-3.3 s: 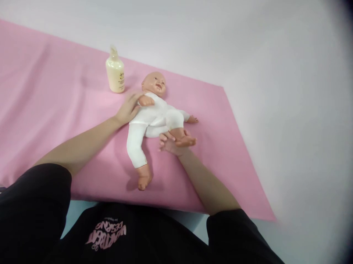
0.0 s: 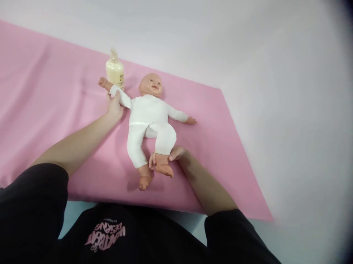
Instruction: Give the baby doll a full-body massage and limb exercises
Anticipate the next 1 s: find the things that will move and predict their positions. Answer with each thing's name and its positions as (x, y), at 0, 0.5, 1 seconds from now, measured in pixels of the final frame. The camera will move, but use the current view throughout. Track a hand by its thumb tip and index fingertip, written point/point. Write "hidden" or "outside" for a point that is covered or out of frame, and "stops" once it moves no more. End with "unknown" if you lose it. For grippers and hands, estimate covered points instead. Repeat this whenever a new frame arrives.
left hand: (114, 88)/(121, 87) (143, 112)/(148, 104) (115, 88)/(116, 88)
right hand: (172, 160)/(154, 165) (176, 120)/(170, 131) (184, 134)/(170, 142)

